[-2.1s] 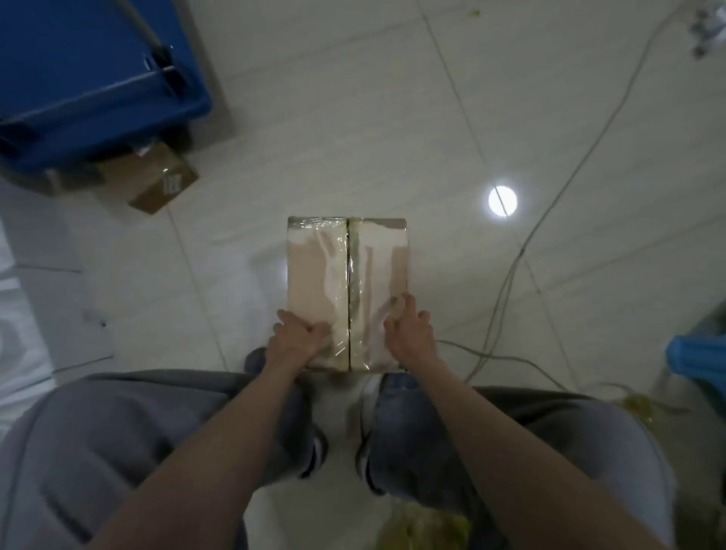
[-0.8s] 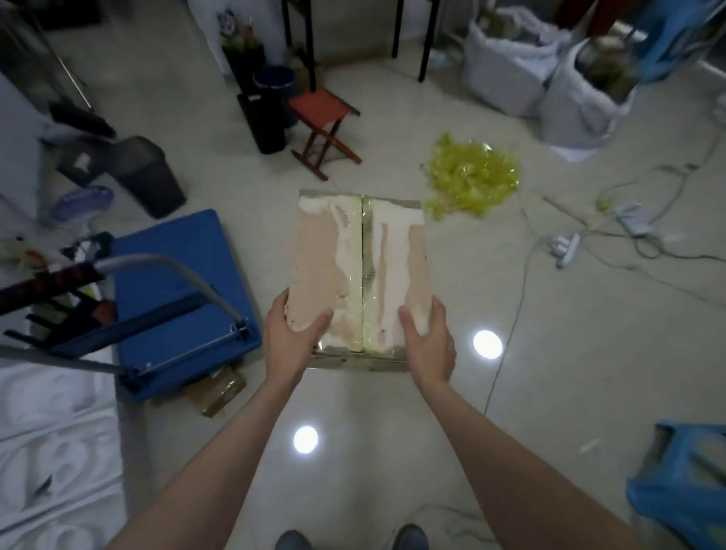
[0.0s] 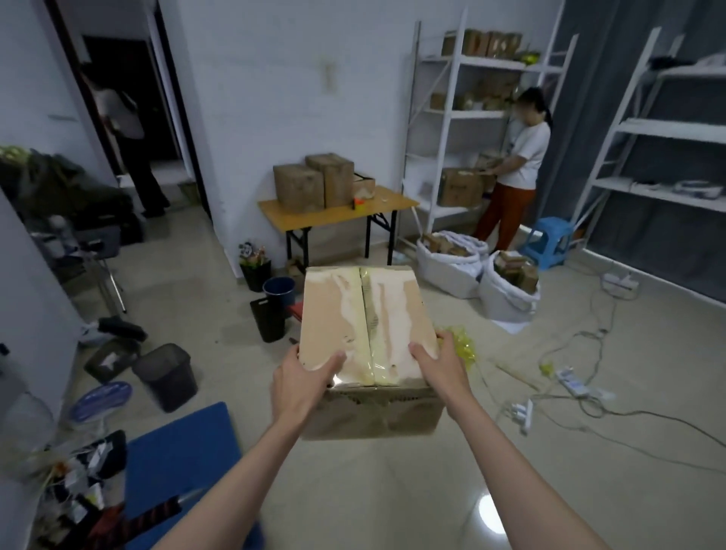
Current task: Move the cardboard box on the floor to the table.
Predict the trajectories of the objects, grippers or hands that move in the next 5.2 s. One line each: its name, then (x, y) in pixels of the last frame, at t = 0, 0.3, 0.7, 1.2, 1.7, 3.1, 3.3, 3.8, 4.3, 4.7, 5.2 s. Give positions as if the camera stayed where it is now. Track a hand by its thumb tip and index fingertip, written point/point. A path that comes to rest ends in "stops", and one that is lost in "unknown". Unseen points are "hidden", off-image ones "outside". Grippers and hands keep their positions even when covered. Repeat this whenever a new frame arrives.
cardboard box with yellowish taped seam: (366, 349) (385, 299) (390, 247) (359, 220) (335, 192) (369, 174) (377, 174) (399, 174) (407, 171) (408, 177) (402, 184)
left hand: (343, 353)/(310, 348) (366, 293)/(332, 291) (378, 238)/(345, 231) (348, 211)/(322, 205) (323, 183)/(304, 180) (361, 166)/(353, 166) (368, 166)/(361, 164) (393, 165)/(385, 165) (401, 166)/(393, 165) (404, 172)/(394, 175) (404, 183)/(389, 182)
right hand: (413, 343)/(430, 335) (427, 283)/(440, 278) (427, 234)/(442, 221) (382, 206)/(397, 197) (351, 179)/(365, 172) (378, 168)/(389, 165) (386, 168)/(397, 166) (408, 169)/(416, 170) (415, 166)/(421, 167) (415, 172)/(419, 173) (412, 183)/(415, 183)

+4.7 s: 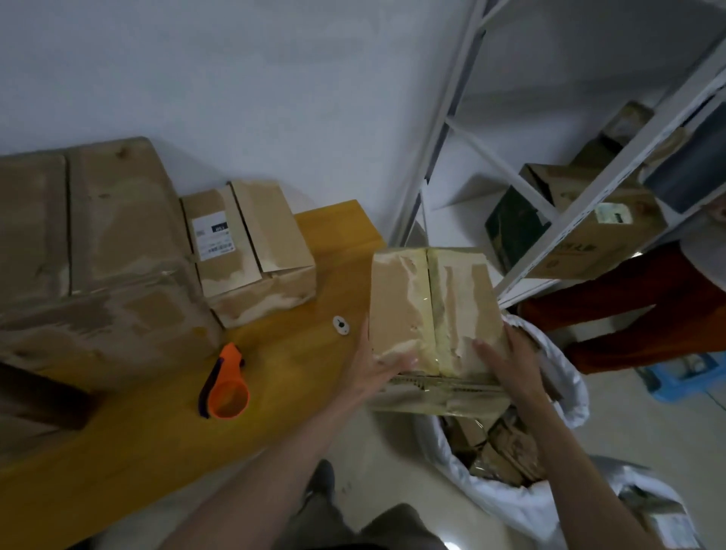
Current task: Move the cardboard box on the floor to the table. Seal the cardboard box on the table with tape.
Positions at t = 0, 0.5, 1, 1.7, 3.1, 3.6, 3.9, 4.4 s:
cardboard box with yellowish taped seam: (437, 329) (409, 303) (390, 308) (396, 307) (396, 307) (390, 310) (399, 302) (408, 305)
orange and blue tape dispenser: (225, 384) (225, 384) (225, 384) (225, 384) (378, 282) (446, 295) (456, 301) (457, 276)
left hand: (424, 358)/(378, 312) (413, 347)/(359, 309) (409, 354)/(348, 328) (208, 405)/(183, 395) (369, 316)/(371, 298) (337, 315)/(353, 265) (352, 312)/(366, 264) (382, 326)/(363, 295)
right hand: (474, 336)/(492, 321) (449, 319)/(460, 302) (436, 320)/(434, 299) (280, 378)/(270, 368) (356, 294)/(357, 295) (429, 308)/(441, 304) (443, 314)/(451, 313) (445, 291)/(455, 287)

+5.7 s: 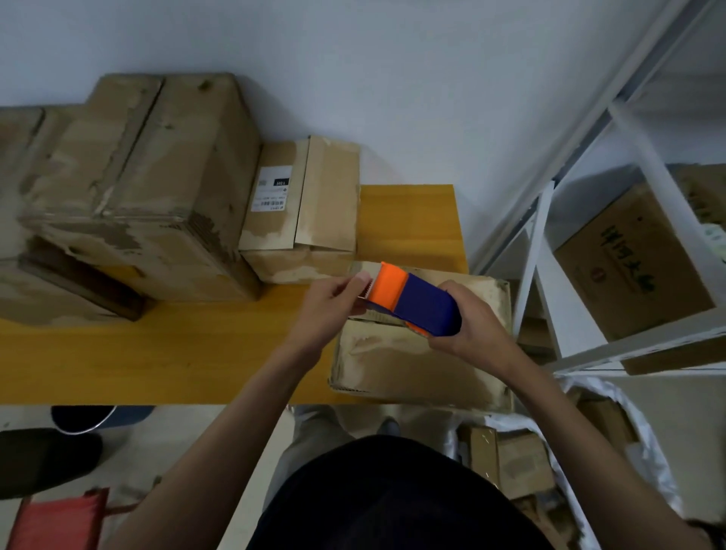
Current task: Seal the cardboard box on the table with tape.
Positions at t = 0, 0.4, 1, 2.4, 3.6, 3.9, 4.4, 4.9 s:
orange and blue tape dispenser: (413, 301) (413, 304) (412, 298) (404, 316) (406, 318) (406, 320) (409, 320) (412, 318)
left hand: (364, 273)/(377, 288) (364, 287)/(372, 288) (357, 297)/(360, 296) (332, 313)/(334, 320) (333, 305)/(336, 314) (337, 302)/(338, 310) (350, 300)/(345, 306) (352, 293)/(333, 301)
right hand: (421, 339)/(428, 302) (424, 342)/(427, 300) (435, 311)/(421, 277) (415, 334)/(410, 298) (429, 335)/(417, 296) (432, 339)/(418, 296) (435, 340)/(422, 297) (427, 338)/(432, 292)

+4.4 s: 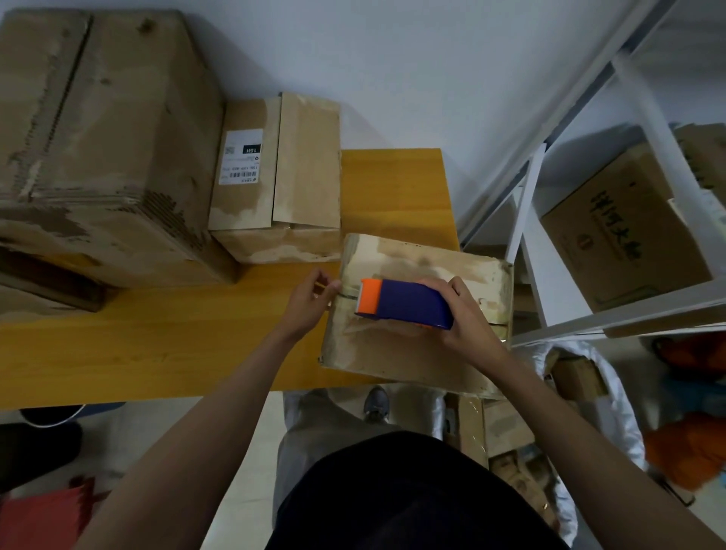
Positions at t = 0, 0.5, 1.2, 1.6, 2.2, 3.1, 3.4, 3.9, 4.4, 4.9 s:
cardboard box with yellowish taped seam: (417, 316) (419, 316) (420, 316) (402, 322) (408, 324) (399, 316) (395, 314) (388, 304) stops
orange and blue tape dispenser: (404, 303) (407, 301) (407, 304) (428, 303) (431, 315) (485, 336) (479, 338) (469, 324) (491, 334) (533, 354)
left hand: (338, 283)/(333, 288) (340, 274)/(320, 283) (359, 280)/(346, 306) (343, 280)/(338, 289) (355, 316)/(349, 276) (384, 331)/(383, 283) (390, 336)/(391, 291) (418, 347)/(415, 295) (418, 343)/(417, 295) (435, 357)/(423, 300)
right hand: (431, 322)/(417, 278) (423, 321)/(428, 273) (419, 322)/(436, 295) (447, 327)/(458, 291) (449, 340)/(458, 299) (495, 365)/(516, 338) (488, 364)/(506, 340) (472, 348)/(498, 321) (500, 359)/(523, 332) (545, 373)/(573, 356)

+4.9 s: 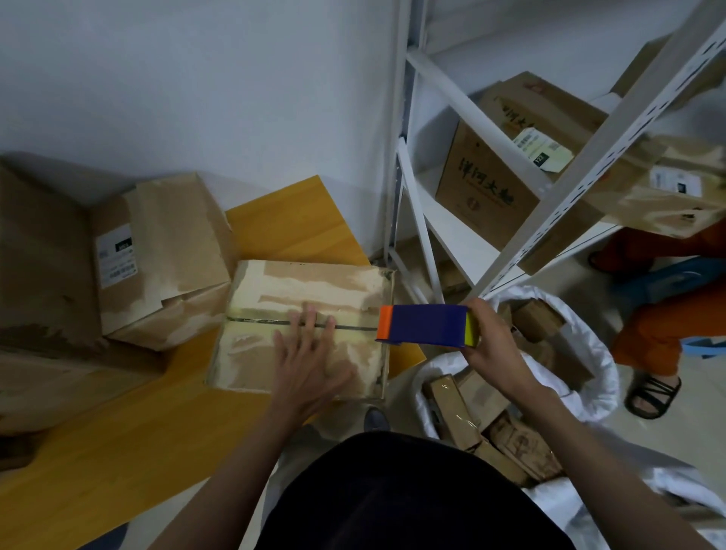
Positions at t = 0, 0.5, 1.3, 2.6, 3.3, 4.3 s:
cardboard box with yellowish taped seam: (302, 329) (302, 327) (306, 326) (302, 323) (317, 324) (332, 314)
orange and blue tape dispenser: (427, 325) (422, 323) (433, 332) (452, 335) (446, 291) (374, 276)
left hand: (354, 365)/(329, 317) (390, 371)/(370, 316) (389, 373)/(375, 321) (395, 348)/(379, 317) (399, 363)/(402, 320) (368, 361)/(336, 310)
right hand: (446, 337)/(454, 313) (439, 336)/(446, 312) (446, 350)/(453, 312) (455, 343)/(446, 317) (472, 309)/(460, 265) (387, 276)/(390, 255)

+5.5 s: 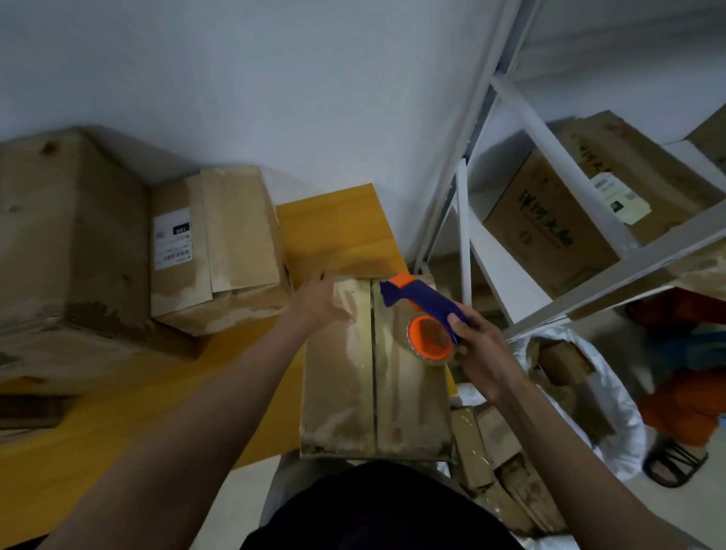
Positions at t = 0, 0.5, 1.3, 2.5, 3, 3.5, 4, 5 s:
cardboard box with yellowish taped seam: (374, 365) (374, 380) (373, 384) (373, 384) (373, 384) (373, 384) (373, 384) (340, 390)
orange and blue tape dispenser: (425, 314) (395, 282) (378, 299) (386, 291) (391, 288) (386, 279) (389, 281) (404, 311)
left hand: (356, 320)/(331, 270) (346, 323)/(332, 283) (340, 273)/(342, 270) (332, 289)/(328, 285) (311, 287)/(307, 289) (317, 283)/(316, 288) (319, 284)/(303, 280) (346, 310)/(349, 275)
right hand: (447, 315)/(441, 305) (404, 304)/(407, 291) (382, 343)/(401, 309) (395, 320)/(406, 278) (399, 311)/(409, 276) (403, 296)/(404, 264) (396, 298)/(405, 259) (413, 331)/(433, 316)

